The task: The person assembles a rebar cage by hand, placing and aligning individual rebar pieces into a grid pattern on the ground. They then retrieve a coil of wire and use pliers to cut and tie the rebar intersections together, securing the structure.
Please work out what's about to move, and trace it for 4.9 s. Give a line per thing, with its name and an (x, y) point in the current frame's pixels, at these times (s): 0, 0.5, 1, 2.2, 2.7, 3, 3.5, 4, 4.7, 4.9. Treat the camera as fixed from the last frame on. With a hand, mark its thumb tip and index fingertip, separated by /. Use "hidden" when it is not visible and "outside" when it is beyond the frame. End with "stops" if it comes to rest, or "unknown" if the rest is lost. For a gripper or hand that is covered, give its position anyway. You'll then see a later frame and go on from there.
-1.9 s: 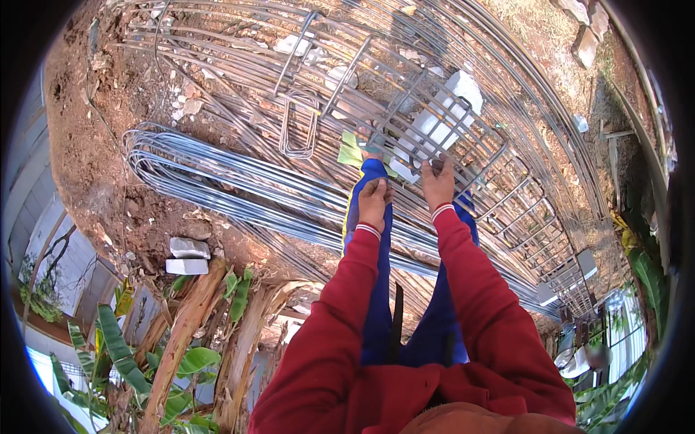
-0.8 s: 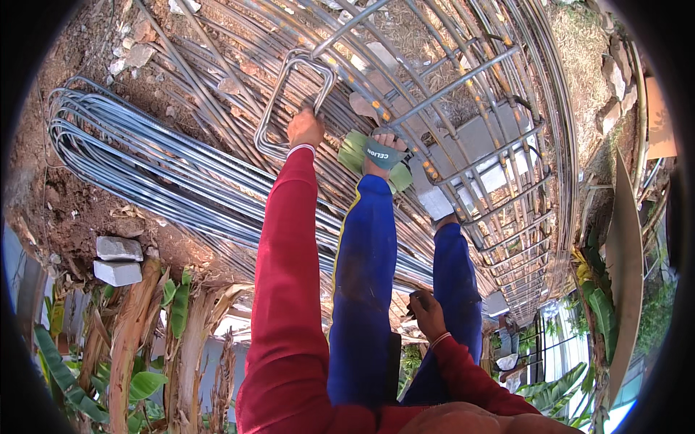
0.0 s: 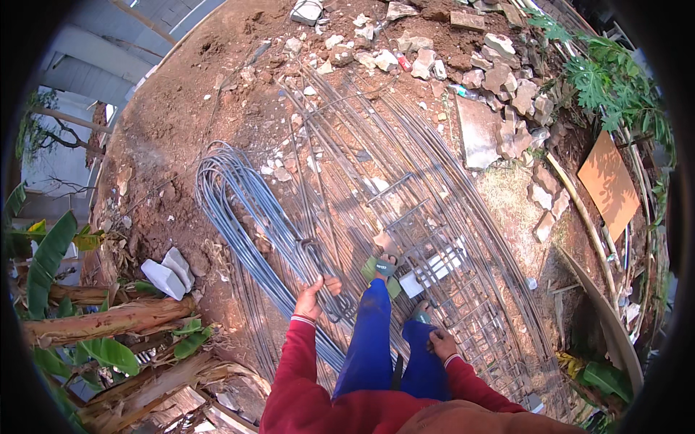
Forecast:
bundle of rectangular steel stirrups: (324, 280) (292, 346) (281, 270) (294, 231) (358, 182) (348, 112) (380, 107) (348, 35) (315, 3) (311, 0)
black electrical cable: (331, 102) (331, 102) (331, 102) (331, 102) (353, 96) (312, 22) outside (285, 21) stops
left hand: (321, 277)/(328, 276) (285, 326)/(292, 322) (288, 266)/(296, 272) (319, 279)/(333, 281) (410, 265)/(417, 268) (417, 184)/(427, 189) (423, 170)/(432, 174) (366, 61)/(368, 67) (315, 4)/(314, 10) outside/(314, 1)
right hand: (429, 333)/(428, 336) (488, 347)/(486, 347) (444, 179)/(443, 183) (368, 109)/(371, 116) (351, 95)/(351, 99) (316, 11)/(310, 13) outside (381, 28)/(385, 33) outside/(329, 9) outside/(323, 6)

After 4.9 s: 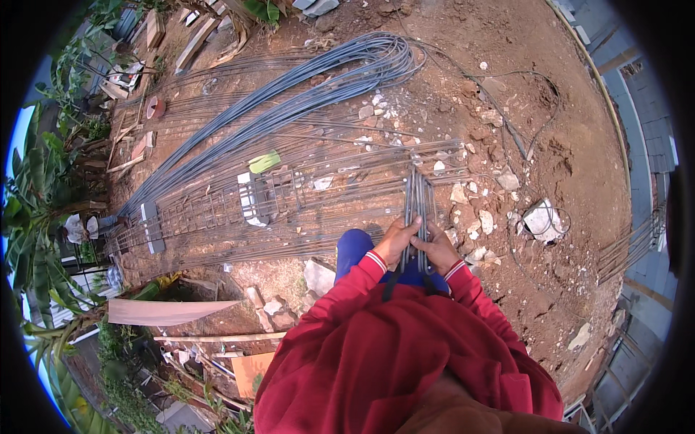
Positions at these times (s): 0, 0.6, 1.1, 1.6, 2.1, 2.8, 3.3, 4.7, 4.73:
bundle of rectangular steel stirrups: (417, 217) (414, 214) (397, 192) (377, 181) (388, 169) (435, 188) (469, 195) (463, 189) (463, 189)
long rebar cage: (293, 190) (293, 190) (293, 190) (293, 190) (293, 190) (293, 190) (314, 196) (357, 214) (357, 214)
left hand: (421, 218)/(429, 221) (403, 202)/(416, 205) (380, 181)/(395, 186) (383, 177)/(395, 177) (395, 166)/(400, 169) (446, 182)/(443, 194) (421, 150)/(421, 155) (440, 156)/(434, 165) (441, 156)/(435, 165)
right hand: (412, 240)/(411, 225) (420, 232)/(419, 218) (400, 211)/(400, 201) (386, 201)/(385, 196) (406, 183)/(402, 180) (433, 196)/(435, 190) (466, 201)/(466, 199) (459, 193)/(459, 191) (459, 192)/(459, 189)

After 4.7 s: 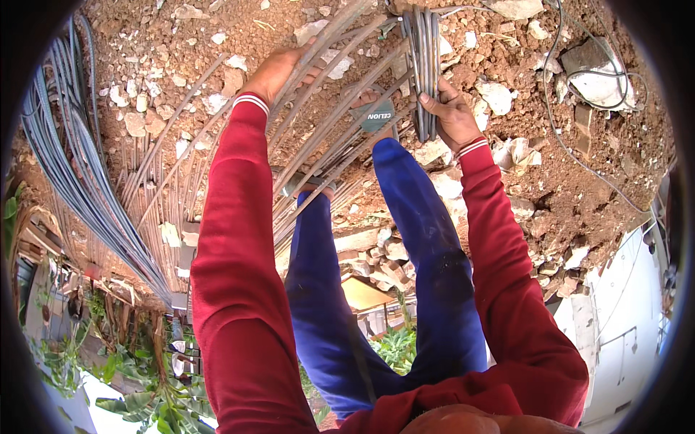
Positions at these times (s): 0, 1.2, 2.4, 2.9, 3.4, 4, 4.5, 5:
bundle of rectangular steel stirrups: (424, 74) (405, 59) (402, 46) (408, 42) (407, 45) (389, 48) (364, 60) (348, 70)
long rebar cage: (288, 163) (294, 160) (295, 152) (253, 182) (250, 182) (247, 182) (289, 157) (283, 154)
left hand: (313, 41)/(319, 58) (320, 43)/(324, 62) (327, 50)/(328, 68) (330, 47)/(318, 69) (320, 44)/(317, 79) (319, 45)/(315, 79) (309, 45)/(313, 71) (282, 37)/(286, 50)
right hand: (419, 94)/(413, 79) (399, 77)/(394, 70) (404, 44)/(395, 57) (414, 36)/(399, 49) (407, 44)/(399, 60) (391, 36)/(386, 59) (372, 33)/(364, 73) (355, 45)/(343, 79)

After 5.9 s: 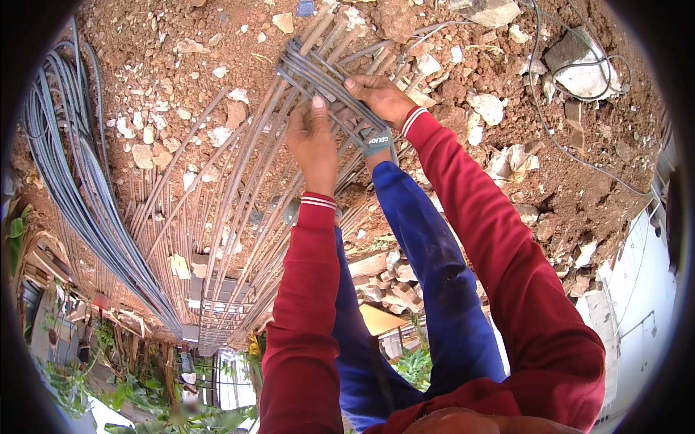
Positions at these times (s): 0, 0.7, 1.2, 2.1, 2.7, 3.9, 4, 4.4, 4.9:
single rectangular steel stirrup: hidden hidden hidden (310, 96) (305, 119) (314, 137) (314, 137) (314, 137) (293, 130)
long rebar cage: (255, 217) (241, 229) (229, 225) (281, 197) stops
left hand: (315, 97)/(314, 98) (274, 80)/(261, 76) (285, 85)/(279, 87) (325, 97)/(338, 91) (314, 116)/(317, 115) (342, 67)/(310, 22) (337, 68)/(305, 17) (322, 78)/(293, 25) (310, 144)/(303, 138)
right hand: (346, 83)/(338, 91) (368, 56)/(361, 74) (380, 49)/(373, 63) (349, 71)/(347, 87) (344, 64)/(347, 48) (364, 74)/(358, 67) (364, 74)/(358, 67) (365, 81)/(357, 66) (329, 147)/(322, 128)

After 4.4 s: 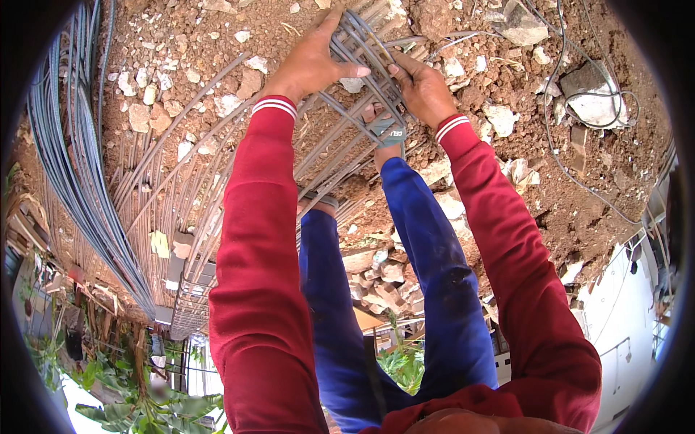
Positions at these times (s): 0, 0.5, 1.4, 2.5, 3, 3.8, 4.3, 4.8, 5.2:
bundle of rectangular steel stirrups: (369, 67) (359, 70) (359, 70) (359, 70) (359, 70) (399, 48) (345, 91) (341, 84) (333, 84)
single rectangular steel stirrup: (345, 115) (317, 106) (271, 189) (222, 262) (220, 263) (215, 266) stops
left hand: (357, 58)/(337, 0) (330, 124)/(323, 117) (330, 185)/(327, 175) (271, 243)/(268, 235) (269, 250)/(270, 237) (350, 201)/(367, 190) (370, 155)/(382, 145) (383, 151)/(384, 145) (367, 129)/(355, 127)
right hand: (396, 71)/(389, 55) (345, 132)/(341, 111) (249, 176)/(254, 171) (209, 243)/(210, 239) (211, 241)/(216, 235) (394, 59)/(405, 50) (344, 104)/(353, 98) (345, 105)/(353, 97) (340, 110)/(343, 100)

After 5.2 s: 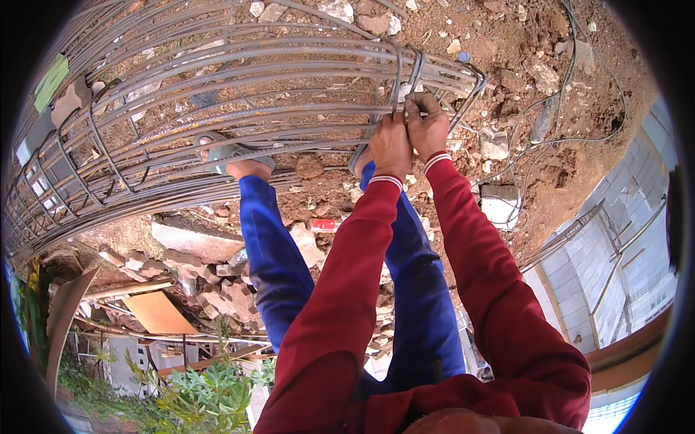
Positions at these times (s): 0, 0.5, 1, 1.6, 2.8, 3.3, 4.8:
bundle of rectangular steel stirrups: (415, 87) (428, 96) (453, 110) stops
single rectangular steel stirrup: (391, 89) (382, 90) (373, 103) (341, 101) (245, 95) (240, 93) (318, 93)
long rebar cage: (179, 114) (179, 114) (179, 114) (179, 114) (212, 98) (200, 94) (174, 124)
left hand: (406, 129)/(399, 121) (380, 125)/(374, 127) (358, 147)/(365, 144) (333, 144)/(337, 141) (222, 149)/(240, 124) (213, 145)/(231, 124) (324, 148)/(328, 141)
right hand: (405, 103)/(410, 100) (425, 105)/(432, 98) (363, 86)/(368, 88) (320, 80)/(320, 85) (181, 20)/(216, 25) (179, 20)/(210, 24) (298, 39)/(314, 36)

